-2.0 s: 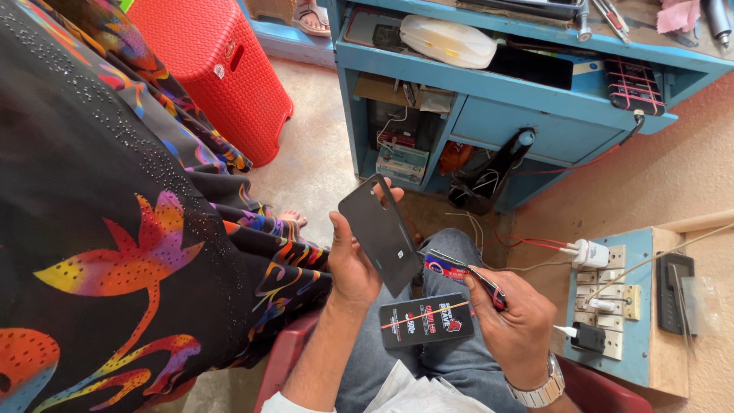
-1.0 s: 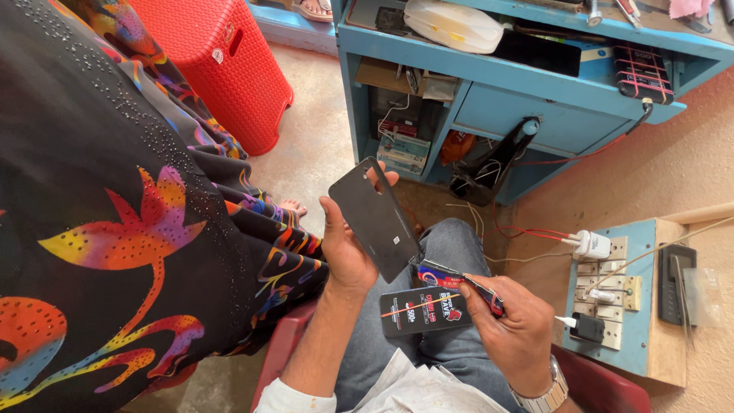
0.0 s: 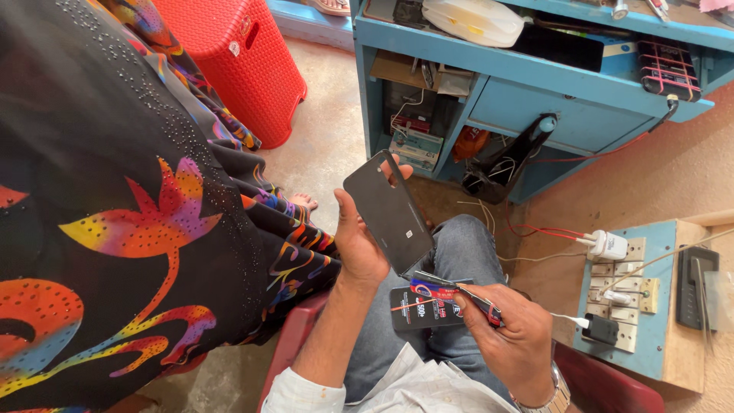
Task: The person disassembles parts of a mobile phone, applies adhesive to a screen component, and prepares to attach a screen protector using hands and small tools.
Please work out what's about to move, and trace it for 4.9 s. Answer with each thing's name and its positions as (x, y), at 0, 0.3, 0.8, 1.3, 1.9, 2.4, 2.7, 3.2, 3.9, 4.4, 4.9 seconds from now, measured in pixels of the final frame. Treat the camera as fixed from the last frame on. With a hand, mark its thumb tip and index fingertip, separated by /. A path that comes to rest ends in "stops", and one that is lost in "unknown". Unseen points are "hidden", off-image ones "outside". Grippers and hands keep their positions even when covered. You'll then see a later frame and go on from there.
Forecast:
phone back cover: (389, 212) (393, 213) (401, 214) (407, 217) (419, 227) (424, 253) (424, 253) (416, 232) (408, 229) (402, 227) (397, 227)
red and blue glue tube: (452, 294) (452, 290) (448, 277) (449, 264) (455, 254) (457, 245) (459, 243) (454, 267) (451, 290) (454, 306) (456, 315)
left hand: (332, 191)/(388, 160) (338, 191)/(394, 162) (348, 193)/(406, 167) (360, 200)/(417, 176) (372, 212)/(430, 189) (376, 217)/(439, 197) (378, 217)/(442, 197) (368, 208)/(432, 188) (359, 202)/(420, 181) (352, 200)/(414, 177) (345, 197)/(406, 175)
right hand: (460, 300)/(463, 288) (458, 293)/(461, 282) (455, 280)/(459, 268) (456, 268)/(460, 255) (462, 259)/(470, 247) (464, 252)/(474, 239) (465, 249)/(476, 237) (461, 269)/(467, 258) (457, 294)/(461, 282) (459, 310)/(463, 298) (463, 320)/(466, 308)

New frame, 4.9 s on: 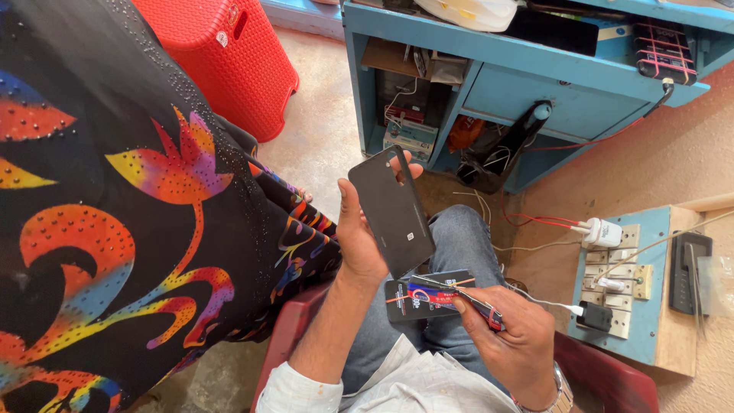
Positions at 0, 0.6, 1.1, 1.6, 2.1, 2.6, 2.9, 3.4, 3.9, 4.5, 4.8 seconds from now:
phone back cover: (391, 211) (383, 210) (401, 224) (394, 229) (395, 225) (387, 222) (383, 219) (375, 209) (383, 202) stops
red and blue glue tube: (452, 298) (547, 255) (479, 234) (466, 225) (465, 241) (463, 255) (466, 264) (519, 267) (503, 266) (474, 274) (473, 280)
left hand: (337, 181)/(398, 158) (322, 174)/(385, 155) (347, 189)/(402, 167) (353, 196)/(403, 171) (349, 198)/(395, 170) (341, 195)/(391, 166) (335, 192)/(385, 164) (317, 185)/(375, 158) (317, 176)/(380, 156) (326, 180)/(385, 157) (325, 182)/(382, 156)
right hand: (459, 303)/(463, 291) (565, 274)/(548, 243) (480, 244)/(484, 224) (464, 232)/(470, 212) (462, 246)/(471, 228) (464, 259)/(469, 242) (466, 267)/(472, 251) (528, 274)/(520, 251) (512, 279)/(502, 247) (469, 285)/(471, 259) (467, 288)/(473, 261)

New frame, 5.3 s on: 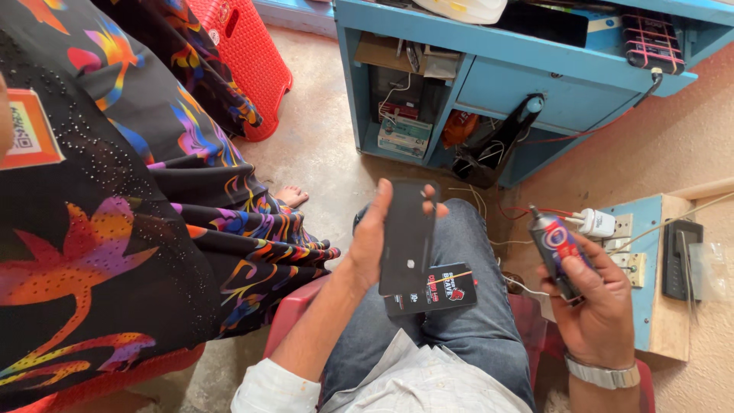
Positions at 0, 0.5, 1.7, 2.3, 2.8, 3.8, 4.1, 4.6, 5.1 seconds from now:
phone back cover: (407, 239) (425, 241) (475, 237) stops
red and blue glue tube: (559, 254) (573, 258) (497, 256) (456, 260) (450, 260) stops
small glue tube cap: hidden hidden (415, 195) (401, 202) (399, 207) (405, 208) (405, 210) stops
left hand: (381, 182)/(429, 191) (433, 197)/(454, 229) (416, 187)/(431, 171) (389, 189)/(404, 178) (383, 197)/(393, 189) (388, 198)/(399, 189) (388, 200)/(400, 191) stops
right hand: (572, 262)/(567, 237) (587, 264)/(581, 239) (513, 261)/(499, 237) (466, 268)/(459, 243) (461, 270)/(453, 243) stops

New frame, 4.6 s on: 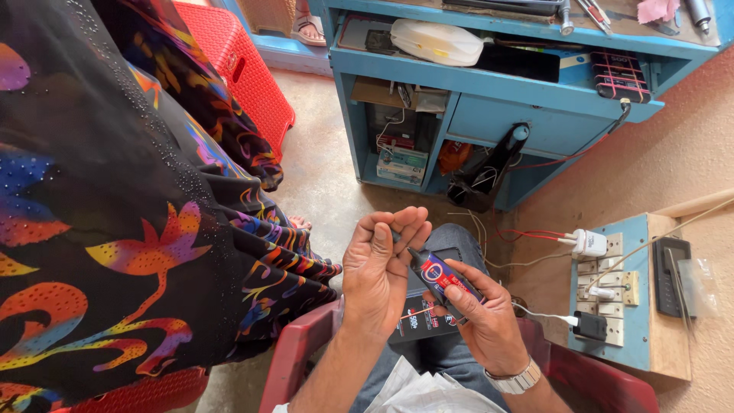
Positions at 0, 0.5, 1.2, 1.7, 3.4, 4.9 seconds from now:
red and blue glue tube: (444, 281) (444, 283) (445, 283) (475, 233) hidden hidden
left hand: (379, 226)/(389, 218) (378, 230)/(389, 221) (385, 232)/(395, 223) (384, 229)/(394, 215) (407, 287)/(402, 249) (413, 271)/(416, 233)
right hand: (453, 290)/(444, 263) (453, 291)/(444, 265) (454, 292)/(444, 265) (493, 239)/(483, 222) (473, 257)/(482, 242) (473, 317)/(478, 304)

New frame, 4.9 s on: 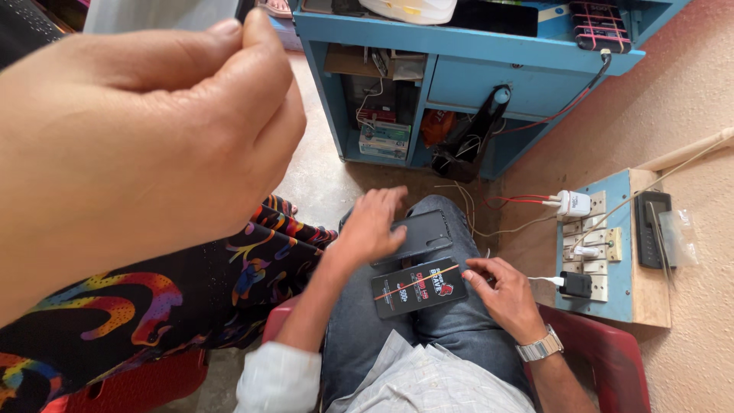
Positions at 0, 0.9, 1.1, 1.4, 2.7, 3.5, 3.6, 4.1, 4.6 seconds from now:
phone with printed screen protector: (419, 287) (433, 304) (442, 294) (427, 259) (432, 277) (352, 222) (355, 211) (367, 203) (384, 206)
yellow rubber band: (416, 281) (438, 293) (440, 283) (425, 245) (451, 241) hidden hidden hidden hidden
red rubber band: hidden hidden (427, 315) (424, 290) (428, 270) (349, 224) (354, 214) (367, 206) (382, 214)
left hand: (402, 236)/(402, 198) (433, 301)/(429, 293) (443, 298)/(455, 277) (434, 267)/(437, 236) (437, 294)/(435, 248) (358, 224)/(359, 190) (358, 211)/(357, 179) (370, 207)/(369, 177) (379, 210)/(383, 181)
right hand: (465, 276)/(468, 264) (468, 289)/(464, 280) (475, 263)/(467, 253) (446, 248)/(452, 226) (459, 243)/(452, 245) (449, 268)/(444, 261) (436, 273)/(437, 256) (419, 255)/(422, 240) (424, 274)/(436, 233)

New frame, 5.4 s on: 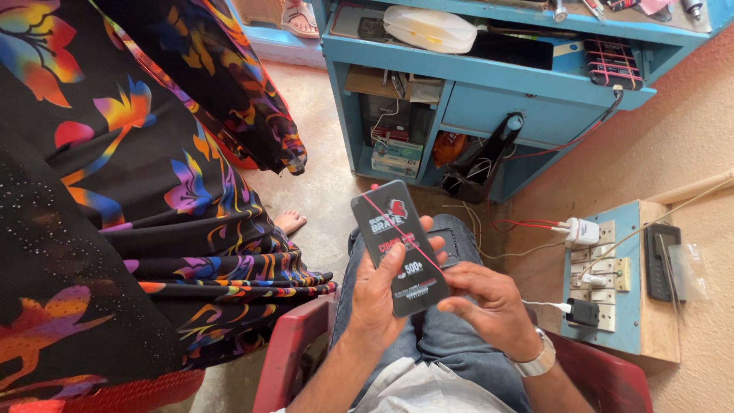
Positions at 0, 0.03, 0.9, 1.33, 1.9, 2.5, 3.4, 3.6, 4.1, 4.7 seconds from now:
phone back cover: (447, 243) (447, 243) (447, 243) (447, 243) (447, 243) (447, 243) (410, 270) (408, 276) (418, 304) (399, 366)
phone with printed screen protector: (400, 248) (402, 249) (446, 260) (437, 280) (420, 292) (414, 325) stops
yellow rubber band: hidden hidden hidden hidden hidden hidden (510, 276) (510, 280) (484, 277) hidden
red rubber band: (403, 233) (404, 230) (458, 244) (464, 265) (450, 267) (474, 269) (508, 273) (507, 277) hidden hidden
left hand: (397, 245)/(405, 216) (400, 246)/(411, 219) (424, 297)/(433, 245) (427, 301)/(453, 261) (425, 311)/(451, 281) (421, 343)/(443, 316) (399, 290)/(393, 219) (394, 282)/(395, 214) (388, 280)/(415, 263) (394, 307)/(427, 305)
right hand: (443, 305)/(437, 280) (444, 304)/(437, 283) (454, 254)/(458, 241) (486, 242)/(462, 241) (463, 262)/(451, 257) (497, 273)/(499, 265) (516, 262)/(506, 265) (515, 262)/(502, 266) (487, 243)/(458, 274) (461, 312)/(435, 316)

